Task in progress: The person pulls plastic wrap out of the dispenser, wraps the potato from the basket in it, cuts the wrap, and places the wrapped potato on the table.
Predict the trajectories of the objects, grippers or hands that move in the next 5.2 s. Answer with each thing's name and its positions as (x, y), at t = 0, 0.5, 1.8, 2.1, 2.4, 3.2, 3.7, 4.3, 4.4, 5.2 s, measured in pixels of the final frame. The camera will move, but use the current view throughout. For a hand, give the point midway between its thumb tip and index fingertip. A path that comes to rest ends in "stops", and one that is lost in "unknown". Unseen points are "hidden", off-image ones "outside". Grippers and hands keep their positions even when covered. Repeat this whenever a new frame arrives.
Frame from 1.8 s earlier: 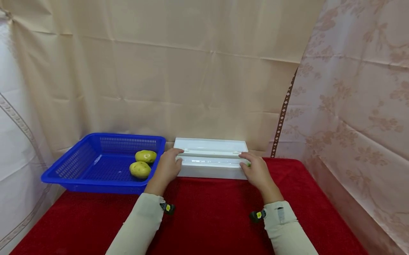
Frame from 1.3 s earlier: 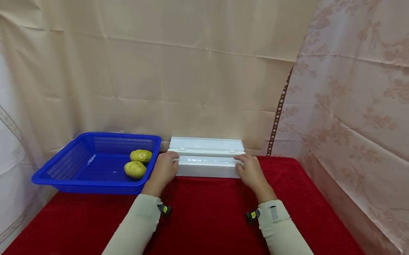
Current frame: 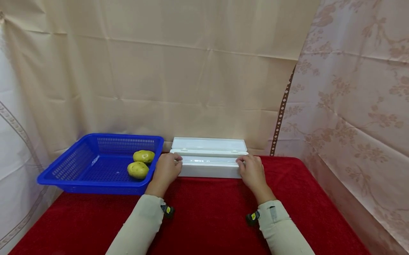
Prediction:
clear plastic wrap: (209, 161) (209, 161) (210, 159) (209, 159) (210, 159) (210, 158) (211, 155) (212, 152) (212, 152) (212, 148)
left hand: (182, 160) (182, 160) (182, 155) (183, 157) (183, 155) (182, 151) (181, 148) (180, 144) (180, 144) (178, 139)
right hand: (238, 162) (239, 159) (240, 159) (239, 159) (239, 158) (243, 155) (246, 153) (249, 148) (249, 147) (255, 143)

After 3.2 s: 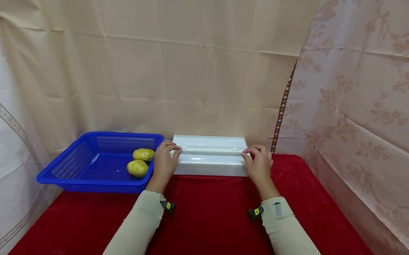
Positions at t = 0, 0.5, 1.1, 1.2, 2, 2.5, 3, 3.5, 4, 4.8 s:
clear plastic wrap: (210, 156) (211, 154) (212, 151) (212, 151) (212, 147) (213, 145) (214, 145) (214, 144) (216, 145) (217, 147)
left hand: (182, 150) (180, 146) (179, 142) (179, 142) (177, 138) (176, 136) (175, 135) (173, 134) (171, 134) (170, 137)
right hand: (243, 153) (246, 151) (249, 146) (250, 145) (255, 141) (258, 139) (262, 138) (265, 137) (271, 138) (276, 142)

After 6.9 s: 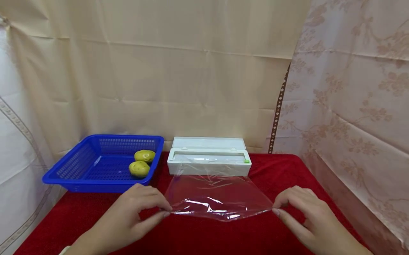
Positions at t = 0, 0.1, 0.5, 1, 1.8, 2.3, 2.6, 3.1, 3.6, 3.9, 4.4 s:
clear plastic wrap: (214, 193) (214, 197) (212, 205) (211, 205) (212, 208) stops
left hand: (170, 213) (173, 219) (175, 233) (176, 242) (179, 233) (182, 232) (184, 228) (177, 197) (164, 165) (156, 155) (146, 154)
right hand: (273, 212) (271, 219) (261, 235) (253, 239) (250, 223) (238, 201) stops

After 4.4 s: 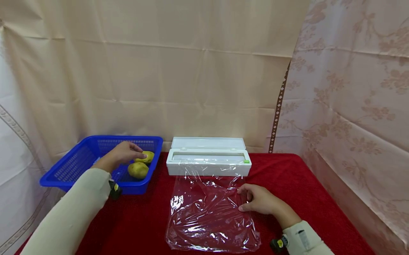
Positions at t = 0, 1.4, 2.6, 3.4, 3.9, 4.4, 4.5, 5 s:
yellow potato: (138, 170) (138, 169) (146, 156) (172, 169) (188, 181) (201, 193) (202, 196) (209, 209)
left hand: (145, 155) (140, 168) (145, 153) (171, 166) (187, 178) (197, 192) (199, 194) (206, 207)

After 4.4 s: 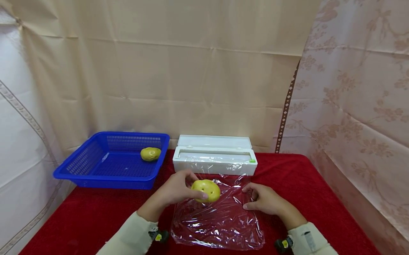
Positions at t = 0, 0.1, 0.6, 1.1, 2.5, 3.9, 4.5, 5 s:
yellow potato: (206, 191) (207, 193) (214, 206) (215, 211) stops
left hand: (203, 190) (204, 192) (211, 205) (212, 210) (210, 211) (182, 243) (179, 243) (179, 237)
right hand: (244, 199) (244, 199) (244, 199) (244, 200) (243, 199) (244, 221) (253, 248) (253, 244)

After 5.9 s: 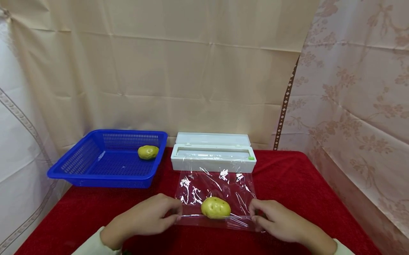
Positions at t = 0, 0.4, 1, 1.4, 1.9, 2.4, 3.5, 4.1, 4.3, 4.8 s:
left hand: (180, 219) (184, 209) (183, 200) (185, 201) (184, 202) (186, 206) (186, 205) (185, 202) (202, 209) (213, 212)
right hand: (253, 220) (253, 211) (251, 203) (247, 204) (244, 203) (243, 207) (243, 209) (244, 204) (233, 210) (221, 213)

